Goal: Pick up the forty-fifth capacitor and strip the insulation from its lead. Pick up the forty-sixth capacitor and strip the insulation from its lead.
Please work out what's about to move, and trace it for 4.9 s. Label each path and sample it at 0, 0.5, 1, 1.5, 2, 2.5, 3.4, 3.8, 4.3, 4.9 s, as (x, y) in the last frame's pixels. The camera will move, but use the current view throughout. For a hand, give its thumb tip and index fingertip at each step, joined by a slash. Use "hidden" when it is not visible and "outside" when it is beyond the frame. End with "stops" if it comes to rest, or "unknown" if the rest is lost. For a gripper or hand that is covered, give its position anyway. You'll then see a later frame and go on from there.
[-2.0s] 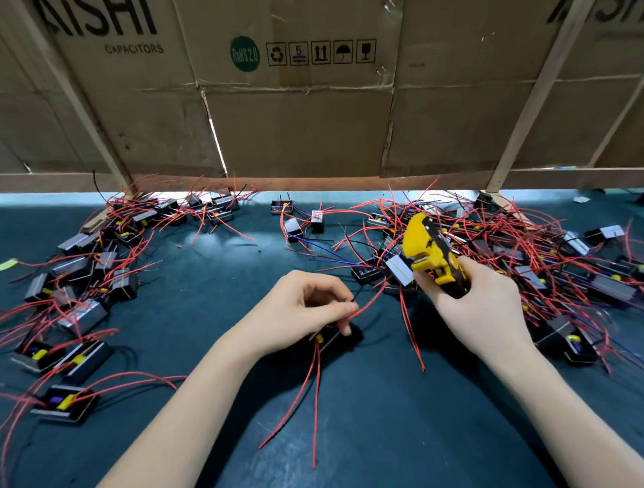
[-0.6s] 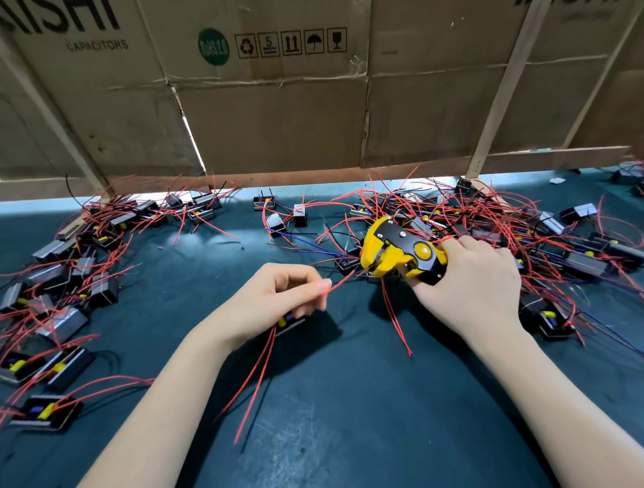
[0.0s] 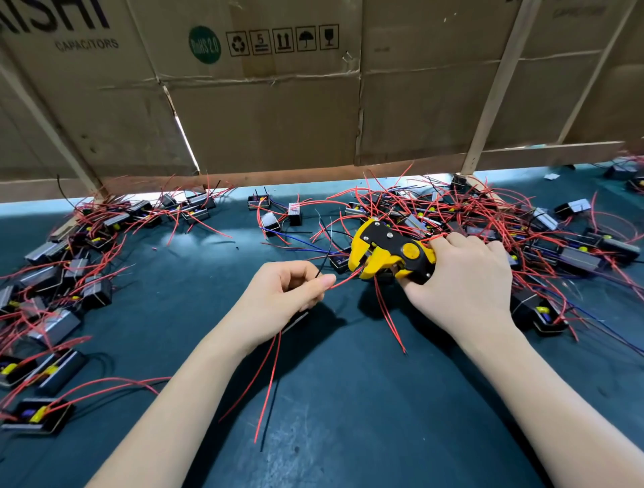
yellow and black wire stripper: (390, 253) (389, 249) (416, 231) (397, 261) (388, 263) (392, 261) (414, 239) (444, 228) (413, 239) (404, 247)
black capacitor with red leads: (294, 321) (294, 323) (316, 296) (348, 276) stops
black capacitor with red leads: (97, 293) (97, 293) (97, 293) (141, 281) (189, 269) (234, 258) (273, 219) (353, 347) (330, 323) (317, 324)
left hand: (333, 276)/(312, 301) (335, 274)/(312, 298) (337, 305)/(314, 277) (160, 259)/(141, 251) (116, 293)/(87, 276) (256, 272)/(252, 241) (278, 252)/(288, 248) (354, 323)/(354, 326) (344, 291)/(346, 301) (343, 286)/(336, 296)
right hand: (404, 276)/(437, 267) (399, 271)/(434, 272) (404, 246)/(436, 265) (374, 285)/(364, 322) (364, 286)/(354, 324) (368, 287)/(353, 320) (377, 252)/(388, 289) (408, 233)/(417, 269) (399, 257)/(428, 272) (402, 268)/(438, 274)

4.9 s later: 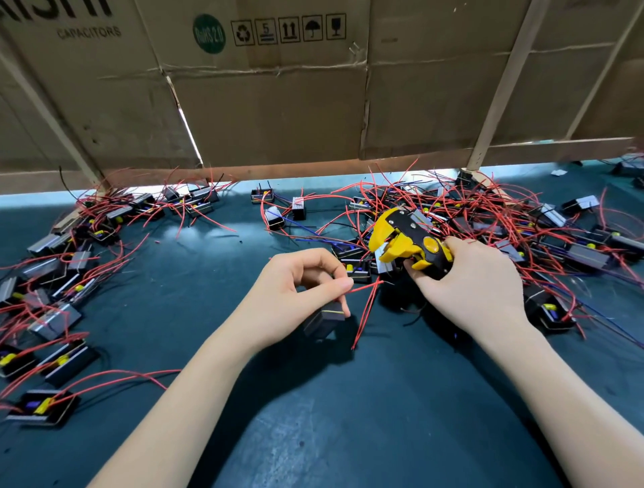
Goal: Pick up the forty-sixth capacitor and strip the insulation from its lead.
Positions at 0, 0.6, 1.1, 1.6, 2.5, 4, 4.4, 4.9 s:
yellow and black wire stripper: (411, 242) (392, 253) (390, 261) (396, 256) (394, 257) (393, 257) (392, 259) (389, 262)
black capacitor with red leads: (325, 319) (318, 332) (314, 330) (305, 327) (323, 331) (324, 328) (325, 330) (317, 332)
left hand: (350, 281)/(342, 291) (350, 294)/(343, 307) (347, 295)/(339, 307) (350, 291)/(337, 304) (351, 280)/(342, 293) (346, 272)/(343, 286) (348, 275)/(344, 290) (348, 278)/(339, 294)
right hand: (408, 263)/(445, 270) (398, 275)/(432, 271) (391, 277)/(429, 283) (393, 273)/(431, 278) (395, 273)/(435, 281) (392, 272)/(427, 277) (386, 276)/(430, 289) (385, 279)/(429, 288)

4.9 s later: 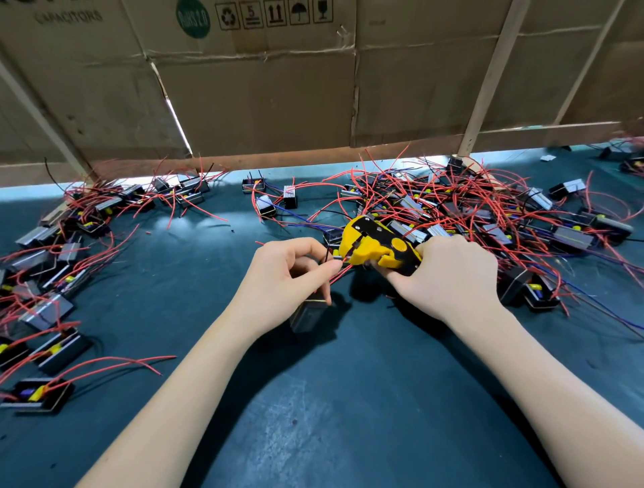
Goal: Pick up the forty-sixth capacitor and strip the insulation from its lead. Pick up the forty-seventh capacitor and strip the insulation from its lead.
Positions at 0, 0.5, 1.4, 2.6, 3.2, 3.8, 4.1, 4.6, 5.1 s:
yellow and black wire stripper: (379, 247) (396, 228) (381, 260) (415, 218) (381, 235) (380, 234) (381, 233) (377, 243) (377, 243)
black capacitor with red leads: (308, 314) (362, 252) hidden (364, 253) stops
black capacitor with red leads: (73, 282) (73, 282) hidden (315, 301) (295, 288) (309, 295) (315, 301) (321, 291) (313, 291)
left hand: (338, 261)/(329, 277) (330, 261)/(323, 201) (119, 271)/(86, 257) (321, 271)/(315, 277) (299, 268)/(287, 253) (287, 292)/(315, 282) (320, 301)/(325, 291) (331, 289)/(334, 285) (335, 302)/(340, 294)
right hand: (376, 263)/(419, 271) (386, 243)/(423, 265) (358, 300)/(357, 297) (374, 235)/(394, 273) (367, 256)/(390, 270) (369, 256)/(390, 267) (367, 255)/(390, 268) (363, 261)/(405, 273) (362, 261)/(405, 274)

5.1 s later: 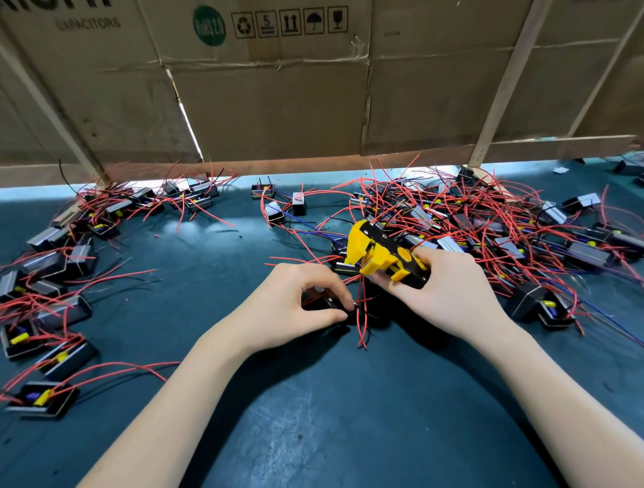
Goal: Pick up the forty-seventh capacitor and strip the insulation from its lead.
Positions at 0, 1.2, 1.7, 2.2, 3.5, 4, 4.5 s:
yellow and black wire stripper: (387, 255) (393, 252) (388, 256) (380, 264) (430, 204) (389, 234) (377, 242)
black capacitor with red leads: (324, 305) (329, 304) (326, 308) (322, 313) (320, 351) (311, 310) (307, 294)
left hand: (344, 314)/(349, 306) (340, 280)/(340, 289) (342, 285)/(339, 295) (338, 286)/(335, 297) (330, 341)/(339, 328) (328, 290)/(326, 299) (325, 270)/(322, 284)
right hand: (372, 272)/(416, 287) (391, 267)/(423, 275) (391, 275)/(427, 278) (382, 281)/(421, 291) (411, 235)/(435, 249) (396, 261)/(436, 249) (388, 264)/(430, 249)

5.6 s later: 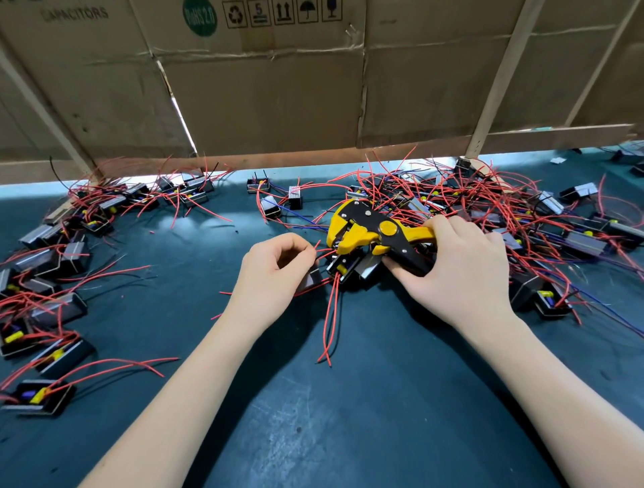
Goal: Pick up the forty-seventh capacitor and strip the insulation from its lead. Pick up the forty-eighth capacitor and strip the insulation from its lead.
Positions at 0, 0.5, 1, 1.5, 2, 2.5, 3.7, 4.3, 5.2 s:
yellow and black wire stripper: (378, 234) (377, 237) (384, 230) (400, 213) (400, 214) (400, 216) (391, 229) (389, 229) (391, 223)
black capacitor with red leads: (310, 279) (313, 281) (316, 259) (332, 263) stops
black capacitor with red leads: hidden hidden hidden hidden hidden hidden (128, 208) (290, 300) (262, 270)
left hand: (308, 252)/(314, 266) (310, 258)/(316, 270) (299, 244)/(305, 239) (148, 249)/(101, 227) (94, 278)/(44, 269) (119, 268)/(89, 253) (148, 208)/(121, 171) (297, 301)/(290, 293) (258, 221)/(269, 231)
right hand: (387, 256)/(430, 237) (388, 260)/(424, 255) (390, 253)/(431, 237) (399, 239)/(438, 224) (400, 242)/(436, 227) (401, 244)/(439, 230) (397, 255)/(434, 236) (395, 256)/(431, 236) (389, 253)/(420, 233)

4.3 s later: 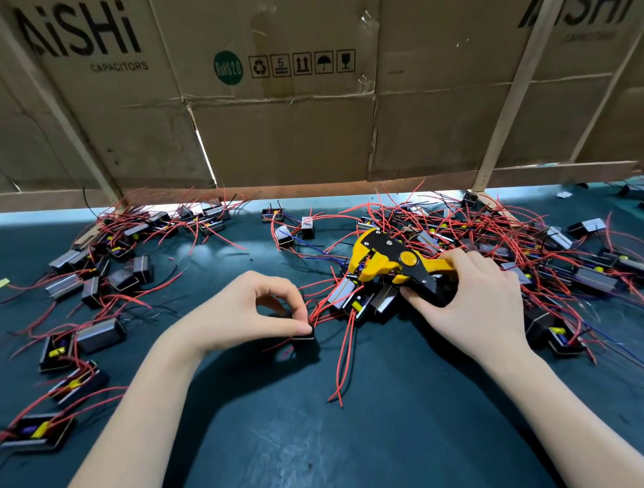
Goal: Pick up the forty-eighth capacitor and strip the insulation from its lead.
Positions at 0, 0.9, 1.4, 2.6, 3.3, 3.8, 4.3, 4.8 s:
yellow and black wire stripper: (399, 262) (401, 256) (319, 289) (419, 238) (407, 260) (397, 270) stops
black capacitor with red leads: (302, 330) (275, 300) (227, 279) (309, 336) (315, 347) (331, 344) (348, 349) (346, 350)
left hand: (309, 332)/(303, 323) (274, 254)/(284, 263) (223, 221)/(248, 233) (310, 280)/(285, 240) (341, 322)/(342, 325) (339, 296)/(339, 305) (333, 302)/(338, 311) (332, 307)/(337, 313)
right hand: (405, 288)/(439, 270) (399, 286)/(429, 267) (322, 329)/(326, 289) (418, 268)/(448, 251) (417, 282)/(457, 268) (411, 294)/(451, 275) (408, 286)/(448, 273) (405, 284)/(446, 276)

